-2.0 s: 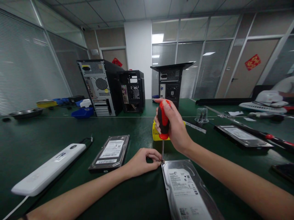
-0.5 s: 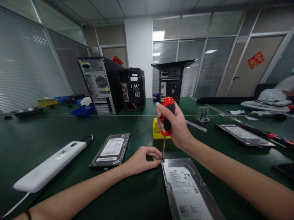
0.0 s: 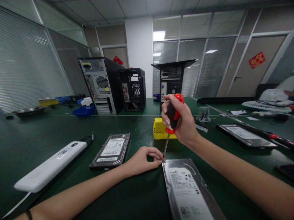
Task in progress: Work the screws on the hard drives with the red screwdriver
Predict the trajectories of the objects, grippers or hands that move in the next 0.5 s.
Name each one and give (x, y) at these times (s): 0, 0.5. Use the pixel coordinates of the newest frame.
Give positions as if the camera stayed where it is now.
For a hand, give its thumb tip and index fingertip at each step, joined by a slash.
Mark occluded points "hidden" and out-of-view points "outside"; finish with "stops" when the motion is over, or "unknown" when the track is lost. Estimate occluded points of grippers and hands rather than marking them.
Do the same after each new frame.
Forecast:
red and black screwdriver: (172, 122) (208, 152)
right hand: (173, 96)/(167, 99) (186, 136)/(184, 129)

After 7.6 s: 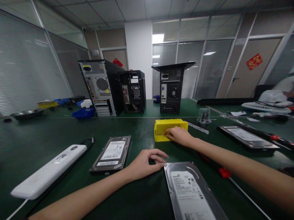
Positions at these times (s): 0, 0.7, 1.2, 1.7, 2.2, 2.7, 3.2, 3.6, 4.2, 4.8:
right hand: (167, 137)/(166, 134) (167, 139)/(166, 135) (173, 141)/(174, 142) (194, 162)/(191, 163) (194, 164)/(188, 164) (200, 168)/(190, 164) (197, 166)/(189, 164) (195, 164)/(190, 165) (200, 167)/(188, 163) (197, 165)/(193, 167)

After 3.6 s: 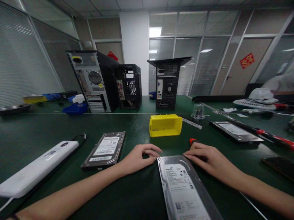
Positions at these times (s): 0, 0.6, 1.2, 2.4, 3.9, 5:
right hand: (187, 157)/(183, 158) (191, 159)/(181, 157) (189, 158)/(186, 160) (189, 157)/(186, 161) (186, 157)/(187, 160) (172, 172)/(171, 176)

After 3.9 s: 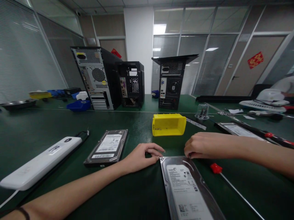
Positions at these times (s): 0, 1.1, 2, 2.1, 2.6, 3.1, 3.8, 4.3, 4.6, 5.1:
red and black screwdriver: (210, 163) (210, 163) (210, 163) (210, 163) (210, 163) (210, 163) (210, 163) (210, 159) (193, 129) (181, 135)
left hand: (159, 159)/(165, 152) (159, 159)/(165, 153) (159, 161)/(165, 153) (159, 161)/(165, 152) (159, 160)/(165, 149) (160, 161)/(165, 148) (159, 161)/(165, 149) (165, 175)/(168, 158) (163, 197)/(169, 188) (166, 193)/(168, 184)
right hand: (190, 158)/(190, 161) (176, 174)/(174, 177) (173, 182)/(175, 190) (175, 186)/(178, 193) (175, 186)/(168, 191) (180, 192)/(165, 190) (188, 177)/(171, 169) (197, 151)/(189, 137) (196, 117)/(192, 91) (179, 128)/(181, 99)

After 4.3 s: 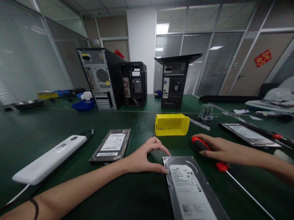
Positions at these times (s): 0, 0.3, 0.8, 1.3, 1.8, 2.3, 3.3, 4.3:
red and black screwdriver: (214, 159) (199, 128) (186, 134) (186, 137) (184, 141) (182, 142) (181, 142) (183, 140)
left hand: (168, 174)/(171, 157) (166, 195)/(173, 186) (169, 191)/(171, 182) (167, 188)/(172, 183) stops
right hand: (201, 152)/(193, 137) (200, 116)/(197, 90) (184, 127)/(186, 98) (183, 130)/(185, 100) (177, 139)/(180, 101) (170, 134)/(170, 103) (191, 101)/(165, 110) (186, 100)/(178, 124)

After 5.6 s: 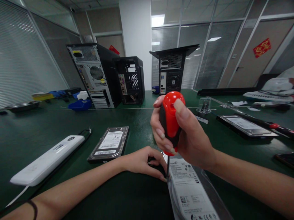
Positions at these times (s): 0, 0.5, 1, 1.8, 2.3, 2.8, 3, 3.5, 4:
right hand: (174, 101)/(158, 113) (175, 102)/(159, 110) (176, 101)/(160, 113) (177, 101)/(157, 111) (179, 97)/(158, 108) (180, 97)/(159, 111) (183, 95)/(160, 110) (182, 94)/(160, 108) (179, 97)/(158, 110)

